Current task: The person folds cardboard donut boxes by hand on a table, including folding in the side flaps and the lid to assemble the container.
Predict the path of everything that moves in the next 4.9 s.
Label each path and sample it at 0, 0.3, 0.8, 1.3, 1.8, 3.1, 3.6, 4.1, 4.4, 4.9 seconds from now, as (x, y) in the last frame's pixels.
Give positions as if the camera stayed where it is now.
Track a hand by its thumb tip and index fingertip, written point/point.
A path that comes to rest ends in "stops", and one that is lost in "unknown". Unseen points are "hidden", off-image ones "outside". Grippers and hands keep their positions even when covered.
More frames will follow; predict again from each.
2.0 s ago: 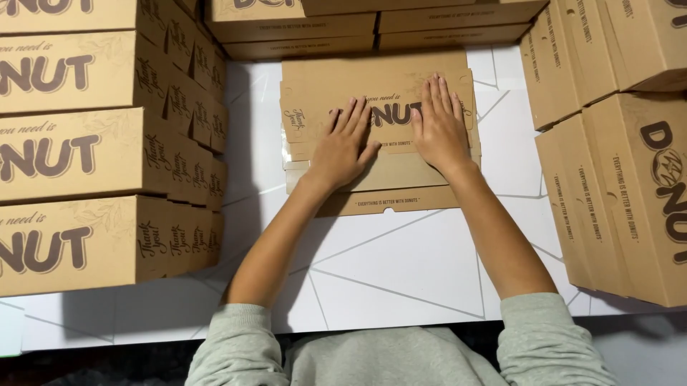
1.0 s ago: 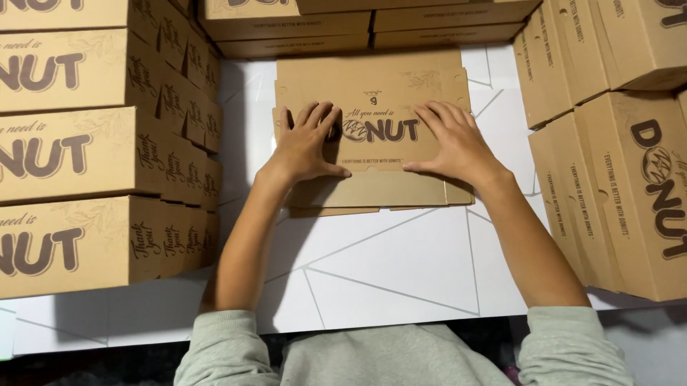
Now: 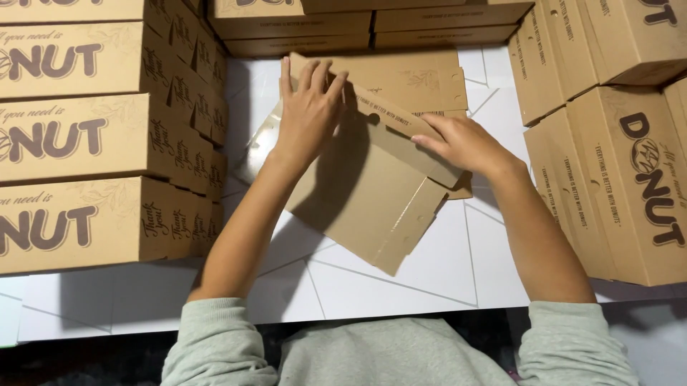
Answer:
flat cardboard donut box blank: (360, 169) (334, 174) (332, 170) (333, 165) stops
left hand: (337, 100)/(343, 73) (370, 106)/(357, 79) (370, 104)/(360, 74) (380, 108)/(374, 76) stops
right hand: (415, 138)/(430, 142) (404, 163)/(400, 138) (384, 125)/(373, 102) (392, 132)/(382, 108) (387, 117)/(379, 92) (399, 171)/(406, 116) (379, 87)/(385, 56) (411, 176)/(398, 150) (419, 230)/(409, 194) (425, 232)/(415, 198)

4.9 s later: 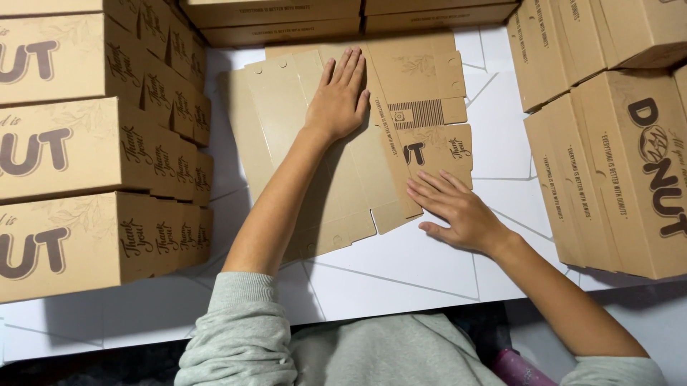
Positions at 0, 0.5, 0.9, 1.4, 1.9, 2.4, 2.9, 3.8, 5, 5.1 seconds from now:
flat cardboard donut box blank: (322, 153) (323, 153) (324, 156) (324, 153) (323, 154) (323, 153) (324, 155) (324, 155) (384, 162) (385, 164)
left hand: (370, 91)/(363, 56) (365, 90)/(361, 55) (367, 92)/(360, 56) (370, 92)/(362, 55) (370, 91)/(362, 55) (369, 93)/(364, 57) (370, 93)/(359, 56) (370, 93)/(359, 56) (393, 145)/(406, 102) (413, 143)/(429, 98)
right hand: (419, 225)/(407, 190) (364, 94)/(360, 69) (367, 100)/(363, 72) (411, 181)/(396, 154) (415, 190)/(397, 165) (408, 157)/(389, 140) (391, 120)/(373, 103) (388, 117)/(373, 100) (454, 73)/(463, 68) (452, 67)/(457, 62)

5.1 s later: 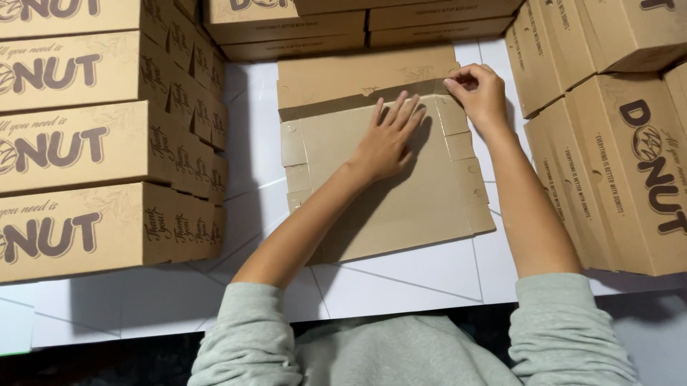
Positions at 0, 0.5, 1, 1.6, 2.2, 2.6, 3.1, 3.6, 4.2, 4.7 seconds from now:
flat cardboard donut box blank: (384, 174) (376, 153) (378, 147) (381, 152) (364, 143) (364, 140) stops
left hand: (410, 153)/(425, 111) (417, 116)/(425, 81) (425, 109)/(419, 74) (424, 106)/(425, 73) (414, 104)/(408, 73) (414, 104)/(408, 72) (416, 104)/(410, 71) (417, 103)/(412, 71) (413, 102)/(406, 89) (297, 116)/(271, 104)
right hand: (447, 81)/(451, 77) (451, 96)/(453, 93) (470, 81)/(454, 85) (460, 96)/(451, 97) (414, 100)/(413, 82) (417, 92)/(415, 78) (418, 94)/(417, 75) (423, 106)/(421, 87) (418, 92)/(419, 76) (376, 105)/(389, 76)

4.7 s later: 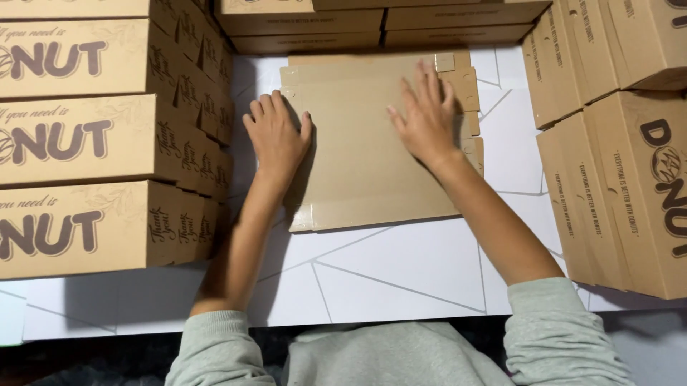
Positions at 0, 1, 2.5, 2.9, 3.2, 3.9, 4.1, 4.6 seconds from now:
left hand: (305, 115)/(279, 102) (324, 135)/(311, 113) (330, 148)/(311, 120) (332, 142)/(310, 113) (329, 126)/(304, 93) (335, 171)/(315, 137) (333, 167)/(312, 138) (442, 219)/(437, 157)
right hand: (388, 107)/(403, 78) (327, 135)/(316, 108) (326, 136)/(319, 111) (329, 137)/(319, 110) (330, 137)/(319, 111) (386, 162)/(385, 149) (466, 161)/(476, 146) (473, 165)/(477, 153)

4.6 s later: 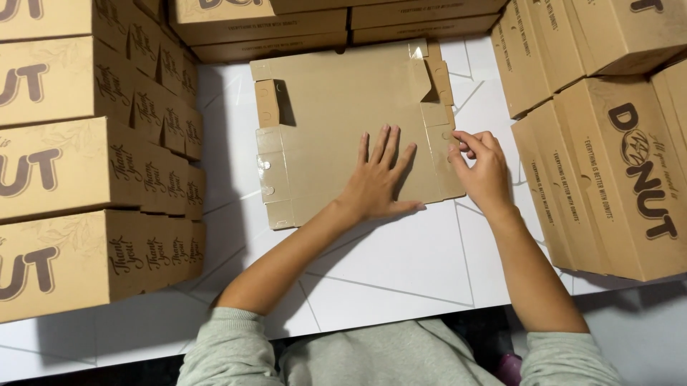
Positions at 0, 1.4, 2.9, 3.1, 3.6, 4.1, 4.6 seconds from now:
left hand: (424, 206)/(415, 145) (415, 178)/(411, 148) (412, 178)/(412, 144) (411, 177)/(412, 143) (412, 177)/(412, 143) (412, 177)/(412, 144) (319, 189)/(290, 155)
right hand: (450, 150)/(453, 138) (429, 159)/(421, 154) (415, 137)/(455, 84) (413, 159)/(448, 91) (411, 161)/(437, 98) (418, 171)/(439, 99) (433, 124)/(447, 95)

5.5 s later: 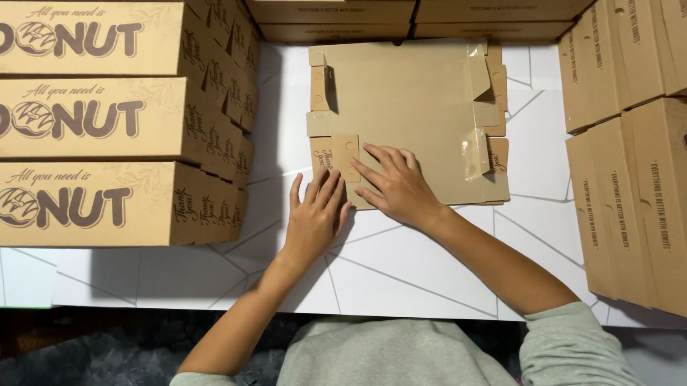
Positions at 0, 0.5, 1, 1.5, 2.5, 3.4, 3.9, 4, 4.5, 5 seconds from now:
left hand: (351, 203)/(346, 182) (355, 180)/(344, 155) (356, 180)/(346, 155) (355, 176)/(343, 150) (354, 168)/(342, 142) (357, 179)/(346, 153) (358, 194)/(350, 165) (357, 186)/(338, 150) (317, 205)/(303, 206) (334, 207)/(337, 195)
right hand: (358, 190)/(351, 163) (358, 190)/(352, 167) (359, 189)/(353, 167) (358, 189)/(353, 167) (359, 187)/(353, 163) (360, 188)/(353, 164) (361, 180)/(357, 164) (374, 176)/(371, 168) (509, 200)/(518, 207) (479, 211)/(484, 210)

